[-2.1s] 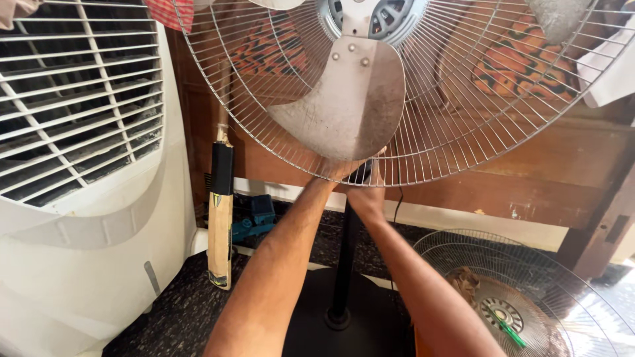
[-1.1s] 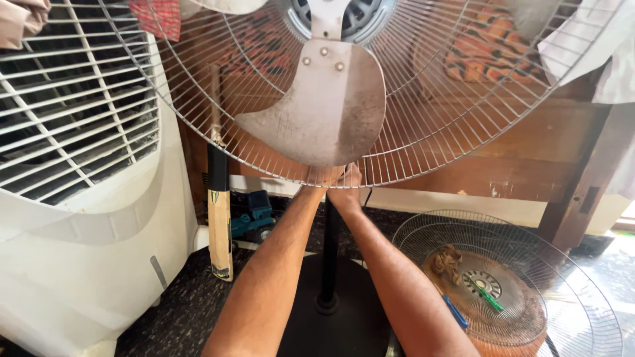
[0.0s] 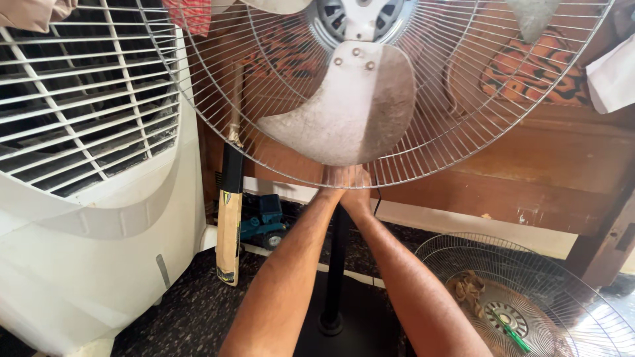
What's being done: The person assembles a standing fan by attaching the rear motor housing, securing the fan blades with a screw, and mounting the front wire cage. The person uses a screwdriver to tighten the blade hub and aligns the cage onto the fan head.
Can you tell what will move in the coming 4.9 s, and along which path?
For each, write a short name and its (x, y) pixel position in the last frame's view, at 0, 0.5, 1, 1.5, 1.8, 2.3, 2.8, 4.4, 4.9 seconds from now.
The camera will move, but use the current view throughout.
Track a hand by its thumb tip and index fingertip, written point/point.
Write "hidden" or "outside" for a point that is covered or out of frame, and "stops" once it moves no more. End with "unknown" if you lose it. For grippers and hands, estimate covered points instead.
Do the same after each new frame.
pedestal fan with rear wire cage: (359, 61) (370, 65) (378, 56) (375, 62) (378, 64) (380, 62) (373, 53) stops
three-blade metal fan propeller: (361, 20) (377, 30) (389, 1) stops
left hand: (359, 161)/(356, 152) (364, 161)/(353, 144) (322, 167)/(295, 144) (311, 169)/(301, 145) (313, 169)/(302, 145) (310, 171)/(292, 170) outside outside outside
right hand: (335, 172)/(340, 167) (338, 183)/(350, 167) (403, 174)/(403, 152) (411, 166)/(412, 154) (410, 166)/(412, 153) (414, 168)/(411, 163) outside/(513, 13) unknown

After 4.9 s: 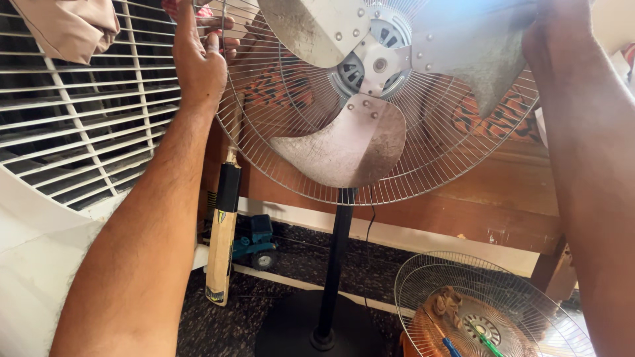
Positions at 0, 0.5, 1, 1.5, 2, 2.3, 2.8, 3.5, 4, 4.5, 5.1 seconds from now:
pedestal fan with rear wire cage: (369, 101) (371, 110) (369, 110) (371, 115) stops
three-blade metal fan propeller: (380, 65) (380, 80) (378, 81) (375, 86) (375, 86) (376, 89) (373, 84) (374, 77) (376, 79) (378, 85) (379, 84)
left hand: (214, 35)/outside (216, 48)/(201, 6) (211, 49)/(206, 12) (222, 29)/outside (343, 127)/(338, 108) (365, 130)/(343, 99) (373, 108)/(351, 80) (386, 104)/(358, 90) (364, 105)/(356, 69) (360, 105)/(352, 71) (374, 111)/(353, 77)

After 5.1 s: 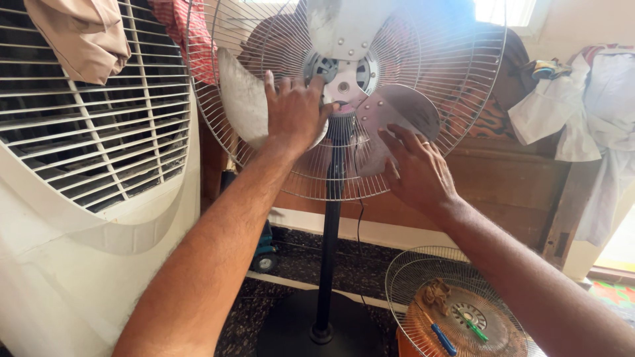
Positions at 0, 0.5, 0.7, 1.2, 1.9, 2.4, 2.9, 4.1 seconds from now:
blue-handled screwdriver: (440, 334) (440, 334) (440, 334) (435, 327) (433, 136) (336, 62) (332, 61) (319, 63)
left hand: (339, 108)/(320, 82) (347, 108)/(320, 90) (347, 108)/(322, 93) (343, 108)/(318, 93) (347, 108)/(324, 91) (361, 106)/(336, 106) (360, 107)/(341, 112) (359, 110)/(339, 111)
right hand: (387, 161)/(382, 129) (414, 201)/(411, 193) (426, 255)/(430, 255) (439, 337)/(441, 326) (445, 151)/(446, 135) (378, 76)/(377, 65) (376, 80)/(378, 68) (379, 76)/(377, 66)

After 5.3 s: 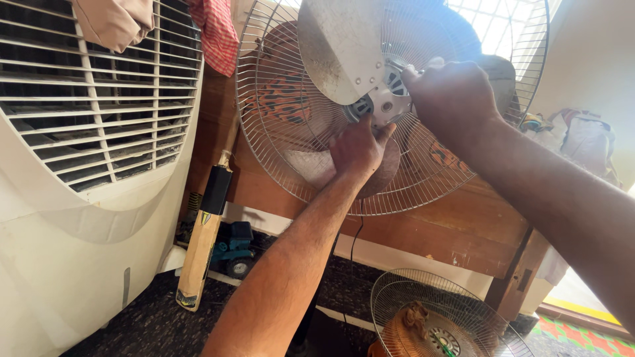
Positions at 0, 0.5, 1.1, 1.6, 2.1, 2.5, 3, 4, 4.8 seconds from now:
blue-handled screwdriver: (409, 72) (412, 72) (407, 68) (410, 71) (412, 71) (430, 68) (444, 104) (460, 124) (436, 112)
left hand: (395, 125)/(369, 118) (395, 126)/(370, 117) (395, 126)/(371, 121) (394, 126)/(370, 117) (394, 128)/(372, 122) (395, 122)/(369, 121) (394, 120)/(378, 83) (397, 111)/(384, 82) (396, 111)/(387, 83)
right hand: (423, 82)/(412, 70) (428, 89)/(416, 76) (432, 81)/(415, 63) (430, 88)/(424, 73) (438, 84)/(418, 66) (454, 96)/(442, 69) (464, 138)/(454, 105) (472, 144)/(462, 119) (453, 128)/(439, 116)

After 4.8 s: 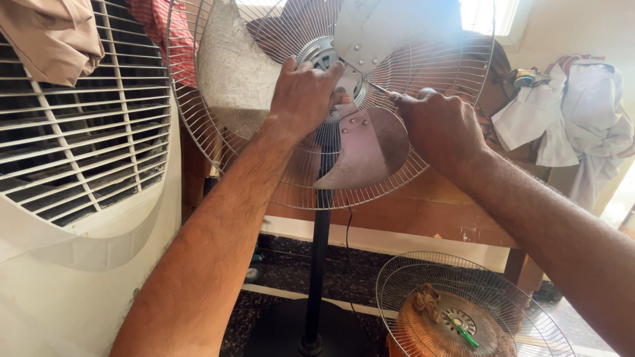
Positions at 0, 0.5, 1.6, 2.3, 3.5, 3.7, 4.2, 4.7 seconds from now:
blue-handled screwdriver: (391, 94) (387, 92) (388, 93) (386, 94) (397, 89) (405, 92) (358, 150) (357, 153)
left hand: (352, 99)/(340, 71) (351, 100)/(340, 71) (353, 102)/(344, 69) (353, 100)/(341, 71) (346, 95)/(330, 69) (347, 94)/(328, 70) (348, 92)/(327, 66) (352, 95)/(335, 66)
right hand: (410, 108)/(396, 98) (414, 111)/(386, 87) (406, 117)/(383, 87) (407, 112)/(381, 87) (425, 117)/(400, 84) (428, 125)/(415, 96) (375, 185)/(365, 152) (365, 174)/(355, 140)

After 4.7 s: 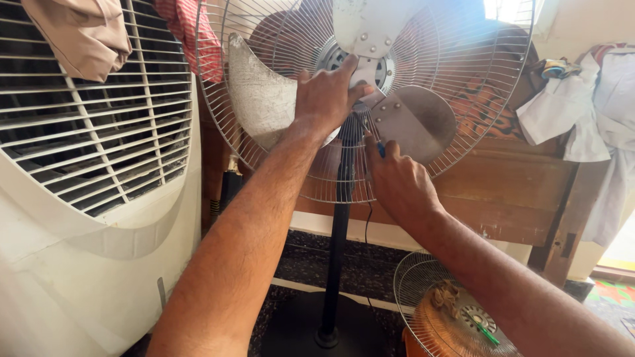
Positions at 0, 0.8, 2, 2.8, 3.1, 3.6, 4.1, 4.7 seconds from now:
blue-handled screwdriver: (378, 145) (374, 139) (367, 136) (370, 137) (371, 136) (370, 138) (370, 135) (375, 132)
right hand: (385, 166)/(376, 132) (384, 163)/(373, 127) (369, 157)/(367, 127) (372, 155)/(371, 128) (373, 157)/(373, 133) (377, 158)/(367, 127) (373, 157)/(369, 131) (379, 155)/(372, 125)

